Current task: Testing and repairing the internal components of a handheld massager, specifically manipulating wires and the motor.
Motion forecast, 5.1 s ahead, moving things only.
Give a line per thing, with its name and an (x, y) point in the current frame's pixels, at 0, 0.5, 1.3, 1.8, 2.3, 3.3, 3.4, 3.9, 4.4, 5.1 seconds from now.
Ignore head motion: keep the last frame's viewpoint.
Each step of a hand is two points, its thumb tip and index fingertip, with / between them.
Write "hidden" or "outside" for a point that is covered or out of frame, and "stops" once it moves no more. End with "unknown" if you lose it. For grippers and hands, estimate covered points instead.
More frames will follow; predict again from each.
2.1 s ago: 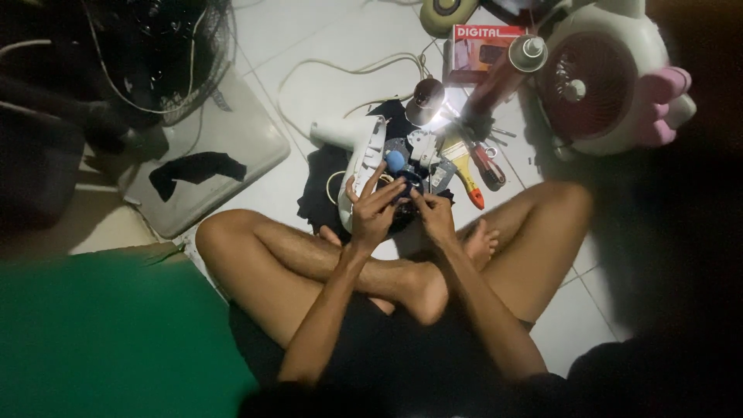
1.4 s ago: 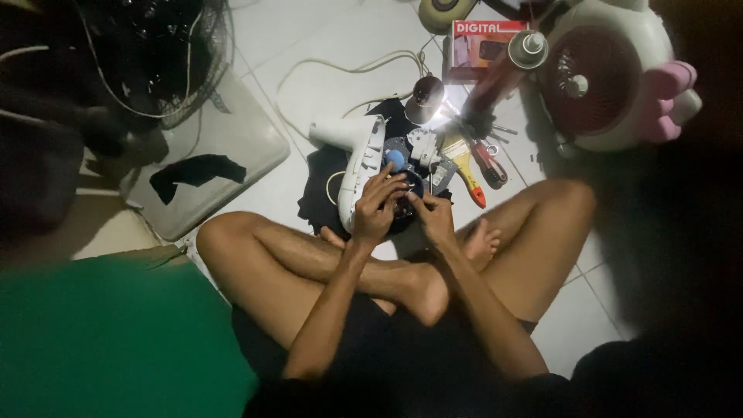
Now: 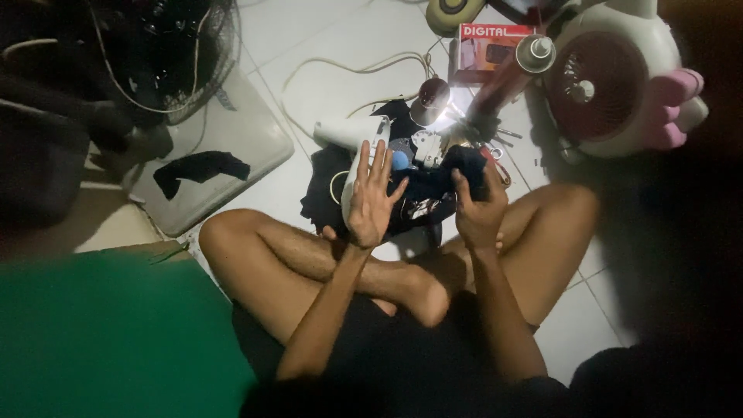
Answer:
dark navy cloth: (447, 174) (453, 170) (448, 169) (452, 160) (433, 150) (410, 170) (406, 174) (422, 174) (401, 197) (403, 212)
left hand: (363, 184)/(367, 143) (422, 194)/(421, 159) (401, 179)/(409, 181) (417, 170)/(415, 163) (407, 171)/(408, 170) (394, 183)/(394, 182) (392, 179)/(394, 177) (386, 178)/(388, 154) (339, 167)/(376, 137) (372, 178)/(414, 165)
right hand: (457, 171)/(461, 160) (473, 155)/(474, 163) (457, 163)/(461, 171) (447, 160)/(461, 135) (431, 179)/(460, 129) (427, 182)/(434, 160) (429, 181)/(429, 165) (424, 187)/(425, 163) (412, 203)/(397, 183) (396, 202)/(393, 195)

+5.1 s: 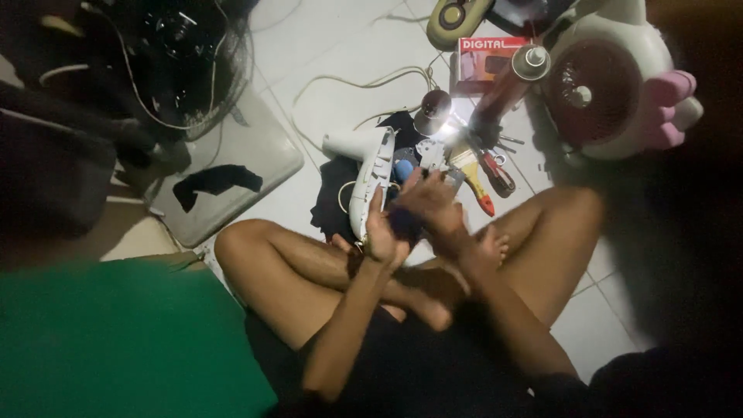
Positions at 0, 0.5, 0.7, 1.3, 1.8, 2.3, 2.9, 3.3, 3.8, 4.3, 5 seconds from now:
dark navy cloth: (404, 218) (417, 198) (389, 226) (421, 195) (416, 197) (428, 183) (435, 220) (454, 217) (402, 202) (419, 218) (443, 202)
small motor with wires: (419, 208) (419, 208) (419, 208) (419, 208) (419, 208) (383, 223) (400, 220) (399, 218) (388, 211) (392, 207) (403, 207)
left hand: (373, 187)/(414, 173) (359, 184)/(408, 165) (341, 168)/(386, 143) (366, 253)/(352, 239) (376, 261)/(366, 237) (401, 225)/(382, 201) (421, 226)/(399, 191) (413, 219)/(405, 211) (391, 206)/(389, 193) (394, 208)/(394, 200) (414, 213)/(403, 195)
right hand: (397, 209)/(394, 202) (413, 208)/(401, 181) (387, 244)/(376, 222) (424, 193)/(426, 174) (418, 197)/(418, 179) (430, 192)/(431, 168) (423, 230)/(426, 214) (442, 205)/(451, 203) (408, 220)/(404, 186) (419, 222)/(420, 200) (421, 208)/(436, 194)

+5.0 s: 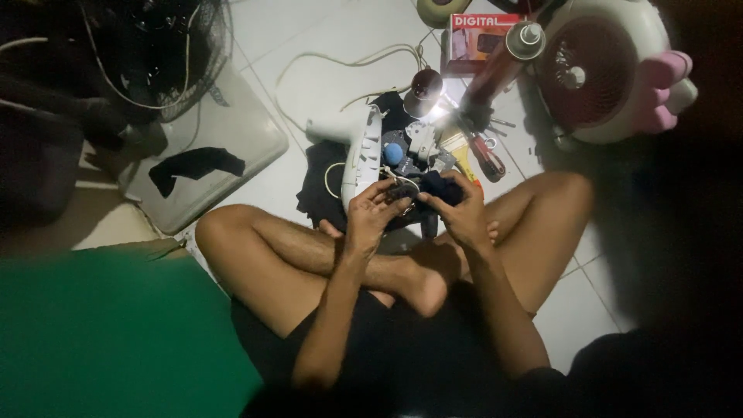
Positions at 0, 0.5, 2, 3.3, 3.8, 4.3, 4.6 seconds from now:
dark navy cloth: (440, 189) (412, 197) (433, 199) (462, 174) (436, 206) (425, 219) (425, 215)
small motor with wires: (398, 195) (388, 194) (399, 203) (398, 201) (402, 210) stops
left hand: (410, 200)/(399, 181) (403, 199)/(389, 181) (415, 218)/(382, 172) (425, 208)/(406, 185) (428, 219)/(411, 195) (413, 223)/(407, 194) (418, 222)/(413, 194)
right hand: (418, 195)/(433, 181) (419, 208)/(403, 182) (422, 204)/(420, 193) (463, 190)/(450, 172) (431, 200)/(430, 185) (428, 227)/(410, 202) (415, 222)/(412, 197)

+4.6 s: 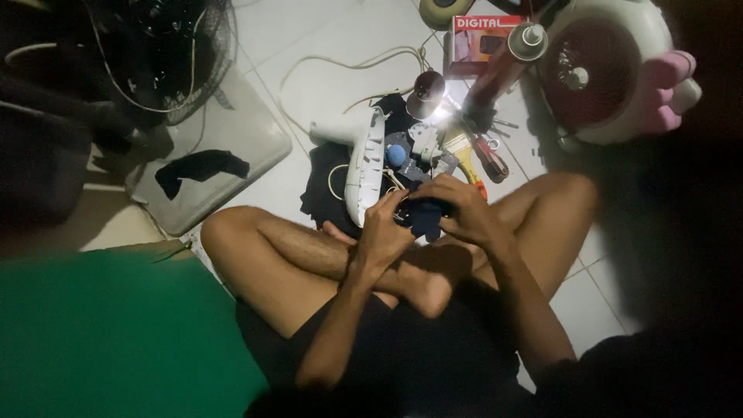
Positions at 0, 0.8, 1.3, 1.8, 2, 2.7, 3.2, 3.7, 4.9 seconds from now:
dark navy cloth: (426, 215) (428, 225) (480, 198) (447, 189) (453, 192) (438, 207) (440, 183) (442, 176) hidden
small motor with wires: (402, 212) (406, 210) (396, 201) (397, 189) (397, 189) (403, 192) (399, 187) (405, 184) (443, 163)
white plastic massager housing: (366, 151) (366, 151) (366, 151) (366, 151) (366, 151) (366, 151) (366, 151) (366, 151) (363, 117)
left hand: (419, 222)/(414, 193) (417, 225)/(416, 194) (420, 208)/(403, 187) (399, 185)/(395, 177) (395, 183)/(393, 178) (419, 209)/(403, 183) (397, 189)/(385, 173) (387, 179)/(389, 173) (368, 164)/(348, 153)
right hand: (417, 222)/(414, 197) (427, 239)/(420, 208) (470, 193)/(473, 181) (429, 196)/(441, 167) (433, 195)/(445, 172) (422, 199)/(425, 182) (427, 194)/(439, 165) (419, 191)/(423, 171) (438, 179)/(442, 153)

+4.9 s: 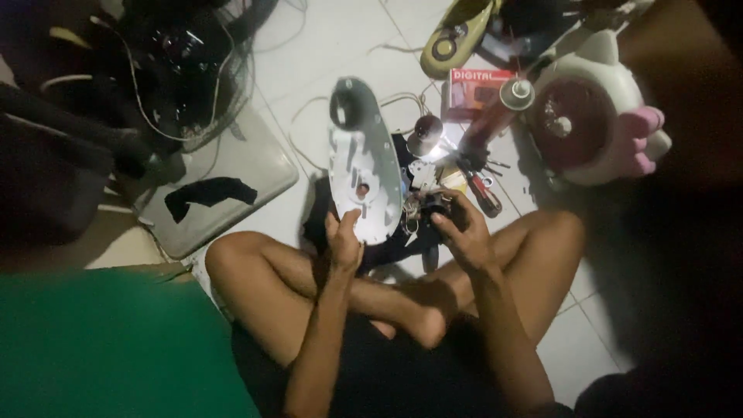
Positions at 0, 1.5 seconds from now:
left hand: (365, 204)/(346, 194) (404, 220)/(371, 205)
right hand: (430, 220)/(433, 196) (404, 229)/(411, 203)

